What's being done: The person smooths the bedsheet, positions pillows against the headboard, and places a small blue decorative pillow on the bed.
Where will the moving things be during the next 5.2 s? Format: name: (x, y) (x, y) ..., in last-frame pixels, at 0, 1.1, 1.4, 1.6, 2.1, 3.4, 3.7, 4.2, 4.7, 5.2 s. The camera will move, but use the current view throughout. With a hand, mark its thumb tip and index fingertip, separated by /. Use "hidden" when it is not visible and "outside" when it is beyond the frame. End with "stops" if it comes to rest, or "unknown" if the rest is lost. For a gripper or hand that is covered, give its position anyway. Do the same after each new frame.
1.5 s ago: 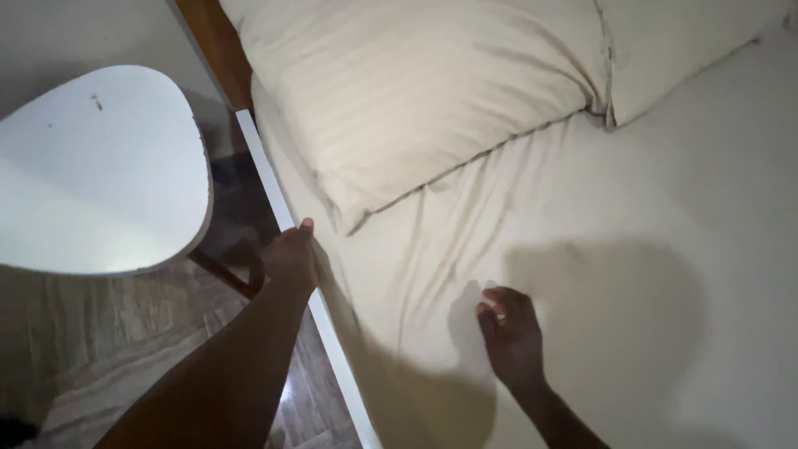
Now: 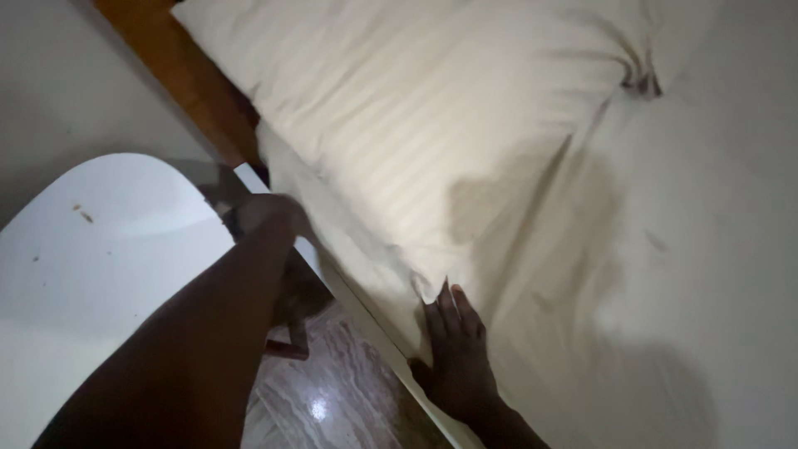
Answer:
cream bedsheet: (661, 299) (733, 388) (700, 414) (660, 406) (650, 418) outside outside outside outside outside
left hand: (291, 216)/(288, 206) (521, 378)/(546, 336) (420, 394)/(465, 393) (344, 446)/(346, 438) outside outside outside outside outside outside
right hand: (413, 363)/(427, 297) (518, 439)/(565, 409) outside outside outside outside outside outside outside outside

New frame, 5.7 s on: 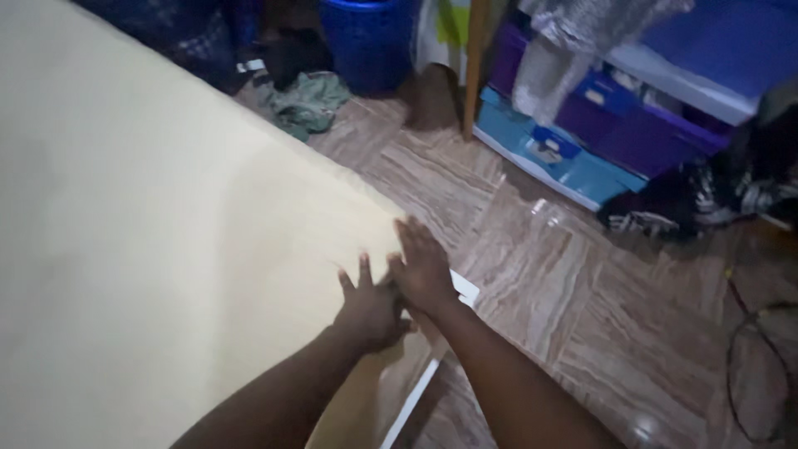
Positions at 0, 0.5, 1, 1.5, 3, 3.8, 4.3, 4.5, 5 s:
cream bedsheet: (137, 249) (97, 219) (124, 188) (84, 163) outside outside outside outside outside
left hand: (412, 322)/(409, 264) (339, 267)/(320, 232) (320, 245)/(304, 221) (320, 235)/(312, 228) (28, 110)/(4, 132) (36, 74)/outside (65, 65)/(10, 84) (40, 81)/outside (53, 189)/(10, 232)
right hand: (391, 257)/(400, 221) (410, 252)/(435, 274) (391, 240)/(369, 199) (370, 151)/(370, 147) (87, 69)/(54, 64) outside outside outside outside

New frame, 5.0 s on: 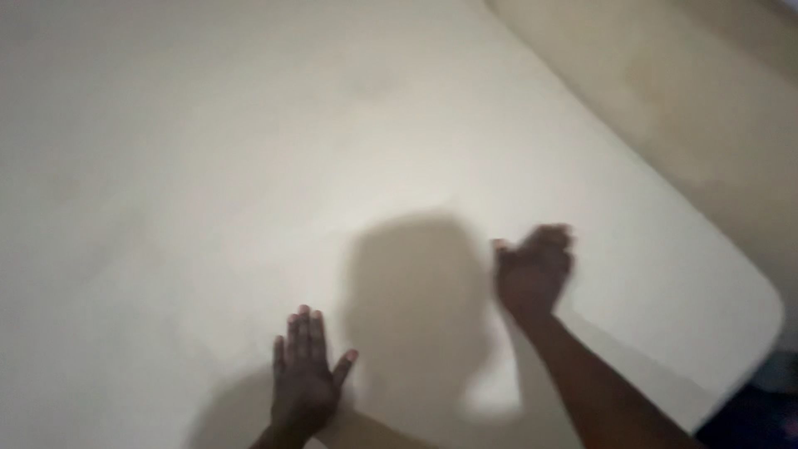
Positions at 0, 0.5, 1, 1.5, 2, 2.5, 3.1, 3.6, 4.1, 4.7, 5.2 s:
cream bedsheet: (299, 187) (196, 234) (58, 325) (26, 331) outside outside outside outside outside outside (59, 267)
left hand: (352, 355)/(312, 313) (170, 426)/(123, 405) outside outside outside outside outside outside outside outside outside
right hand: (501, 247)/(557, 229) (314, 309)/(329, 257) (125, 412)/(159, 345) outside outside outside outside outside outside outside (162, 443)/(166, 381)

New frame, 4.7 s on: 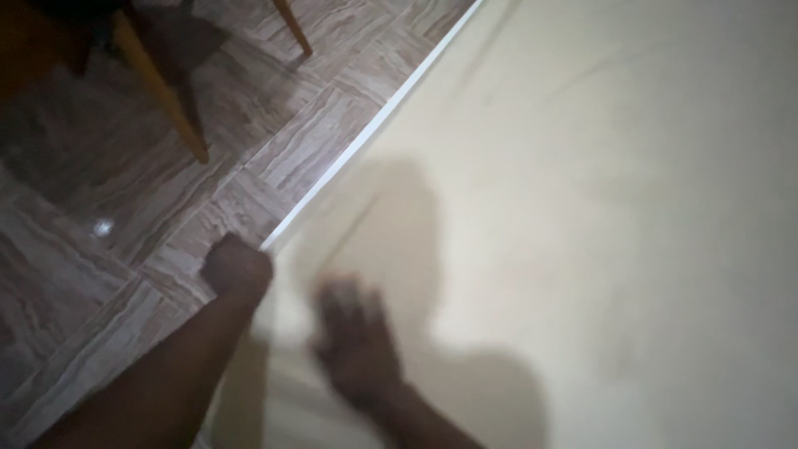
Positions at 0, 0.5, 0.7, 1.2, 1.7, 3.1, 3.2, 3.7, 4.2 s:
cream bedsheet: (574, 200) (671, 229) (643, 222) stops
left hand: (253, 255)/(240, 252) (339, 257)/(299, 229) (352, 282)/(314, 263) outside/(586, 394) outside outside outside outside unknown
right hand: (314, 340)/(325, 288) (554, 359)/(587, 330) (615, 402)/(644, 399) outside outside outside outside outside unknown

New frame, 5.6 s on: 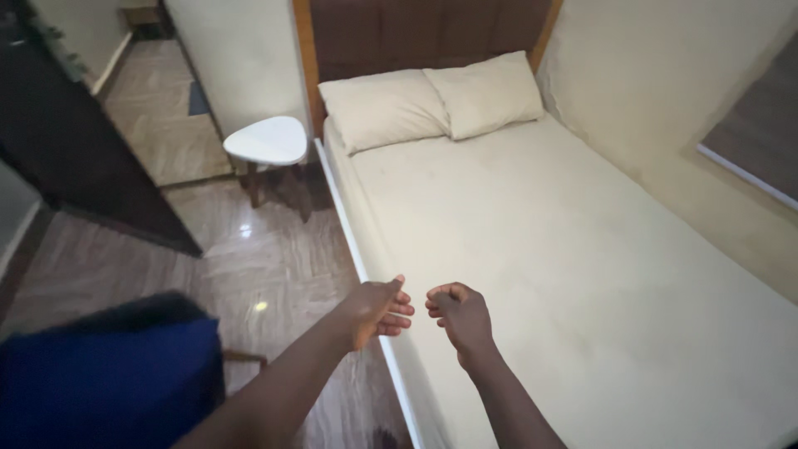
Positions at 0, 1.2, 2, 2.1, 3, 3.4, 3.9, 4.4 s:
cream bedsheet: (549, 274) (549, 274) (503, 248) (499, 245) (450, 219) (441, 209) (439, 211) (422, 202)
left hand: (400, 277)/(408, 302) (396, 205)/(395, 219) (358, 270)/(356, 265) (360, 272)/(358, 268) (337, 233)/(334, 234) (344, 224)/(351, 221) (340, 234)/(346, 234) (327, 190)/(330, 175)
right hand: (434, 294)/(427, 298) (429, 218)/(427, 226) (470, 232)/(489, 227) (417, 238)/(429, 224) (354, 211)/(362, 197) (351, 201)/(356, 191) (371, 186)/(384, 176) (369, 187)/(379, 179)

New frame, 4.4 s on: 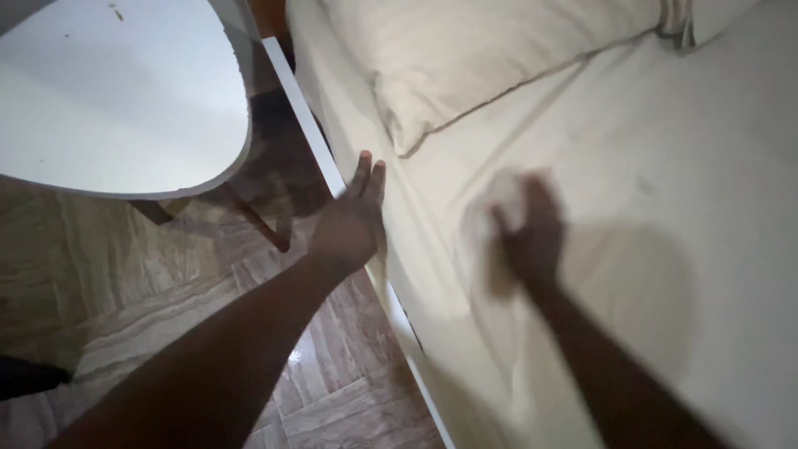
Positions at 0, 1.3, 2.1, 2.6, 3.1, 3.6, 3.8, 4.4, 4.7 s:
cream bedsheet: (623, 262) outside outside (797, 224) outside outside outside outside outside
left hand: (365, 214)/(375, 165) (374, 332)/(369, 310) (381, 154)/(354, 167) (359, 80)/(334, 87) (356, 113)/(349, 119) (351, 60)/(347, 64) (357, 77)/(357, 71) (508, 272)/(508, 264) (493, 287)/(537, 271)
right hand: (494, 212)/(523, 185) (480, 441)/(469, 424) (492, 254)/(484, 257) (375, 137)/(395, 141) (365, 142)/(381, 146) (361, 122)/(368, 132) (367, 121)/(375, 133) (481, 358)/(508, 317) (543, 384)/(587, 354)

